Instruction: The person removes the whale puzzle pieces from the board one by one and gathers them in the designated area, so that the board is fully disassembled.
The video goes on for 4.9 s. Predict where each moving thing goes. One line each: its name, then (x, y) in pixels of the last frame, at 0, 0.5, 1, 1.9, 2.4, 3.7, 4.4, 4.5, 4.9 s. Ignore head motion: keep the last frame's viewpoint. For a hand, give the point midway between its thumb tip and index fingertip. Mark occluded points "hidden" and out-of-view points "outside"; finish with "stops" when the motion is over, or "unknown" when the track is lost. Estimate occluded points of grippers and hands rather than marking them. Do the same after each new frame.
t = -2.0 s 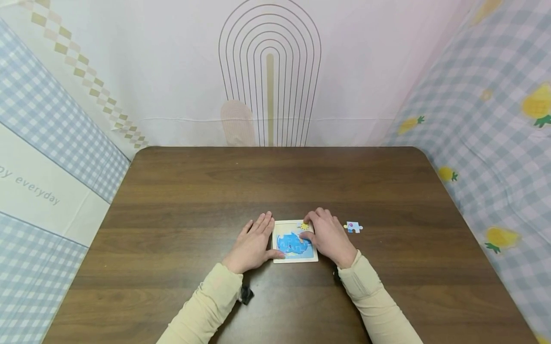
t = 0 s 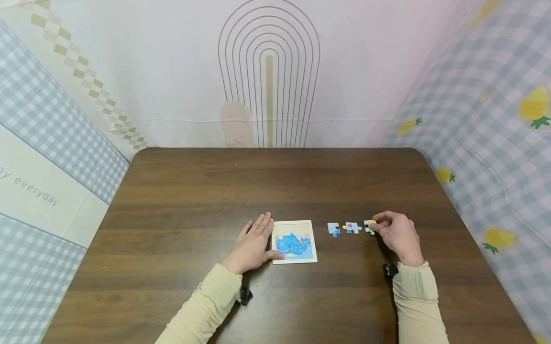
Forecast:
right hand: (373, 222) (373, 222) (373, 222) (373, 222) (359, 220) (287, 234) (286, 238) stops

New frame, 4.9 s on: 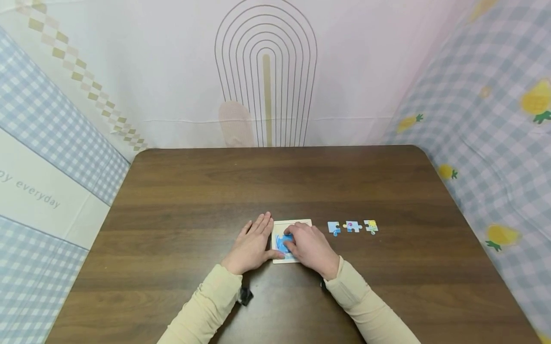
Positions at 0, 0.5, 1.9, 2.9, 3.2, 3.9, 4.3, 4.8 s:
light blue whale-head edge puzzle piece: (282, 242) (282, 242) (281, 242) (281, 242) (282, 241) (282, 239) (282, 238) (297, 240)
right hand: (286, 239) (286, 240) (286, 239) (286, 241) (285, 239) (287, 238) (286, 237) (302, 239)

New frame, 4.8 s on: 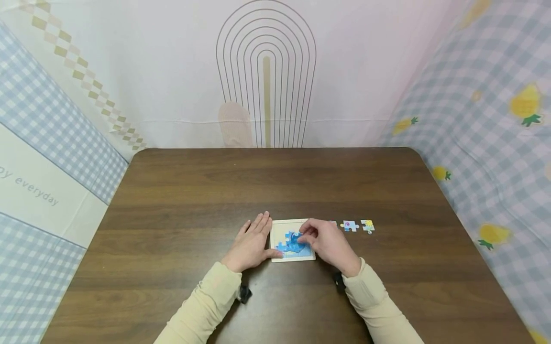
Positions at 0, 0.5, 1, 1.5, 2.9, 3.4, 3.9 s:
light blue whale-head edge puzzle piece: (295, 239) (332, 237) (334, 244) stops
right hand: (301, 237) (336, 238) (339, 243) stops

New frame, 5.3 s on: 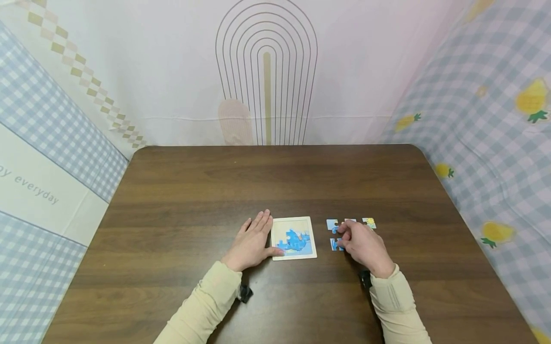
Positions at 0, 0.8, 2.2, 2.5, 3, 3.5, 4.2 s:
right hand: (340, 239) (318, 236) (291, 238) stops

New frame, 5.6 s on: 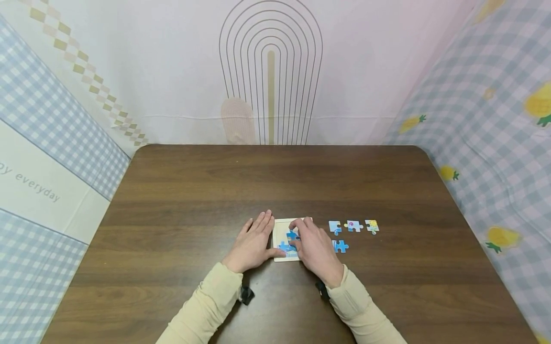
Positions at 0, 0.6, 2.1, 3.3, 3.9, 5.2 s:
blue whale-body puzzle piece with tabs: (293, 237) (292, 238) (355, 241) stops
right hand: (292, 236) (292, 236) (359, 237) stops

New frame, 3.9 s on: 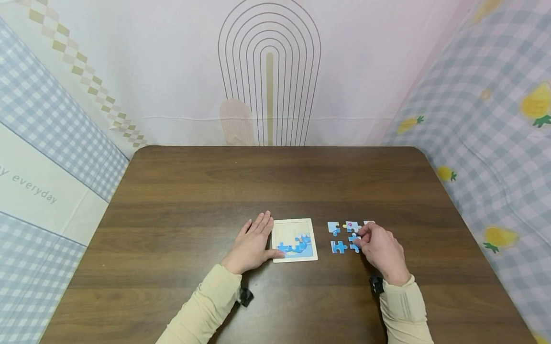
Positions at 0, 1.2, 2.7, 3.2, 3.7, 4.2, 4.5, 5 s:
right hand: (359, 240) (360, 240) (358, 241) (352, 234) (323, 233) (305, 242) stops

